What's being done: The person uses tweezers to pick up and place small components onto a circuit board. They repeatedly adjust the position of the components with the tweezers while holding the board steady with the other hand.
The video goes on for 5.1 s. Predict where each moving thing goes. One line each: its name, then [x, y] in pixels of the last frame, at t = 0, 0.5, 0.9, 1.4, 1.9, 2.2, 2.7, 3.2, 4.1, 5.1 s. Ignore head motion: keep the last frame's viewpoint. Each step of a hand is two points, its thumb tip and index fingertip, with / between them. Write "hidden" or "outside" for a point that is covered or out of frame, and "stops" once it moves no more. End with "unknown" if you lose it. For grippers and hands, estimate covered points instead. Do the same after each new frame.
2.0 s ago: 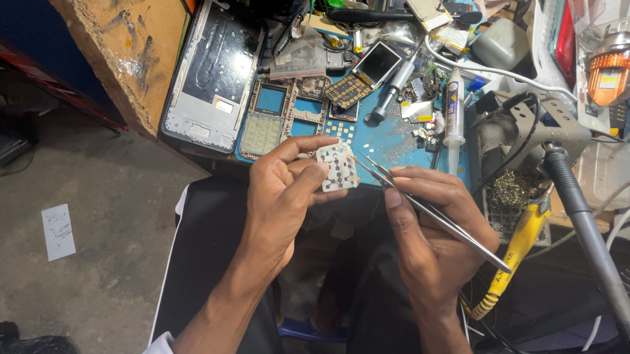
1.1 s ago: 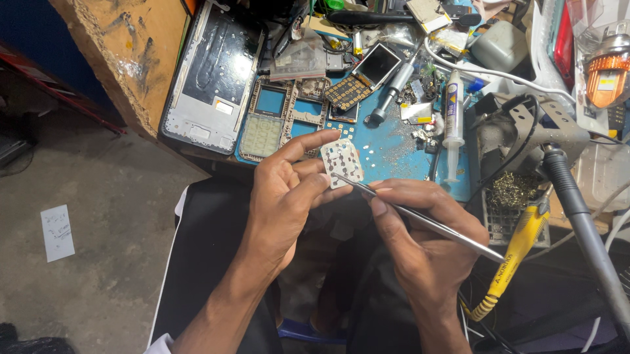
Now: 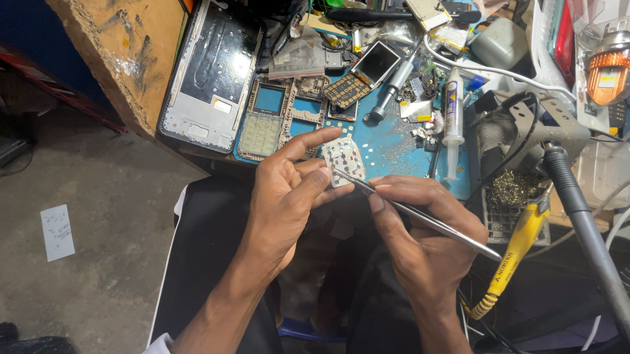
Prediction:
long metal tweezers: [418, 213] [420, 213] [418, 214] [419, 214] [420, 215] [420, 215] [419, 214] [419, 214] [432, 211] [436, 210]
right hand: [377, 198]/[383, 191] [377, 196]/[383, 188] [374, 197]/[382, 188] [376, 196]/[385, 188] [376, 197]/[387, 189] [376, 197]/[386, 190] [376, 197]/[385, 189] [375, 196]/[384, 189] [391, 190]/[400, 182] [399, 190]/[407, 180]

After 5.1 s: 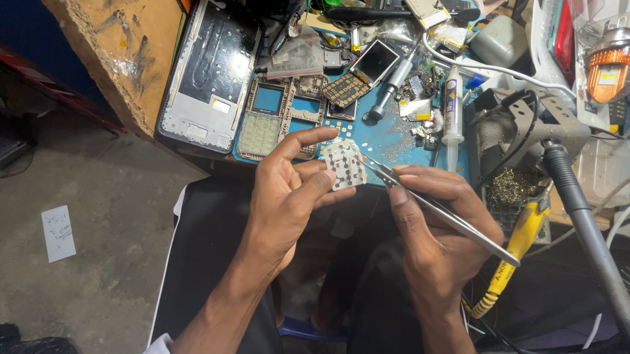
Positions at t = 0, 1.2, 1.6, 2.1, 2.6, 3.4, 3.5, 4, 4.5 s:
white keypad dome sheet with dark dots: [345, 164] [336, 170] stops
long metal tweezers: [437, 209] [434, 202] [433, 202] [452, 201] [438, 196] [437, 199] [438, 199] [435, 208] [425, 217]
left hand: [331, 173]/[336, 132] [336, 166]/[341, 152] [335, 165]/[340, 149] [331, 163]/[337, 143] [329, 162]/[338, 145] [330, 161]/[338, 145] [329, 162]/[338, 144] [332, 163]/[332, 143] [332, 165]/[327, 148]
right hand: [399, 189]/[407, 180] [395, 185]/[402, 174] [394, 185]/[401, 176] [415, 178]/[428, 165] [401, 180]/[409, 165] [403, 181]/[411, 168] [404, 179]/[412, 168] [397, 190]/[404, 182] [385, 197]/[393, 191]

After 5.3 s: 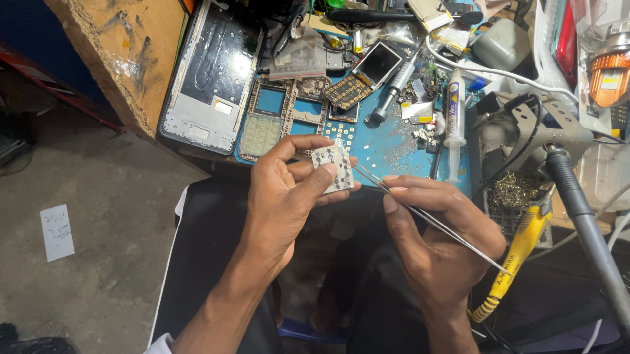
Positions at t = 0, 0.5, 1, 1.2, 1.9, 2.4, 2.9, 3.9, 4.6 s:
long metal tweezers: [430, 218] [431, 217] [430, 217] [430, 217] [427, 217] [428, 216] [427, 206] [429, 208] [433, 205]

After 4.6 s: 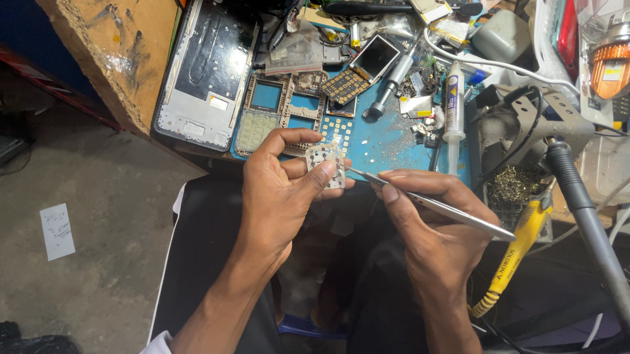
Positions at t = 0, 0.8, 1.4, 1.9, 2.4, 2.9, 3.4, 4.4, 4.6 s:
left hand: [333, 160]/[320, 137] [333, 162]/[320, 138] [333, 162]/[320, 137] [333, 162]/[320, 138] [333, 164]/[320, 139] [335, 166]/[324, 141] [336, 167]/[336, 147] stops

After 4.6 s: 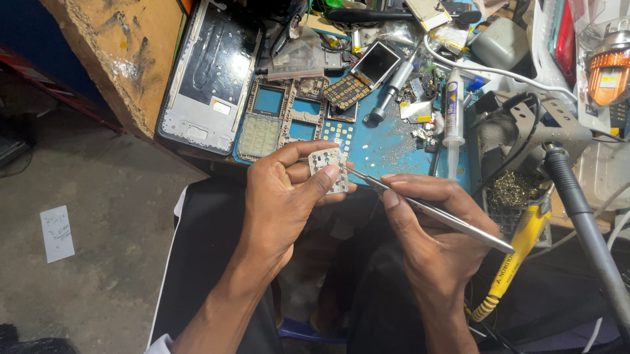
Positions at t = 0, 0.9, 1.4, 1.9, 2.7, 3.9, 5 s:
long metal tweezers: [429, 208] [431, 211] [430, 213] [431, 212] [434, 211] [430, 214] [425, 221]

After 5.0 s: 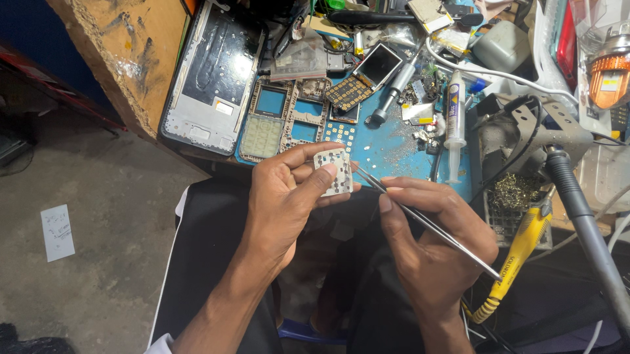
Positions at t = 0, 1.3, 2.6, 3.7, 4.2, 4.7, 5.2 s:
long metal tweezers: [427, 222] [434, 211] [446, 201] [431, 196] [435, 196] stops
right hand: [385, 199]/[395, 191] [396, 193]/[405, 184] [409, 182]/[420, 172] [396, 178]/[402, 167] [399, 177]/[406, 166] stops

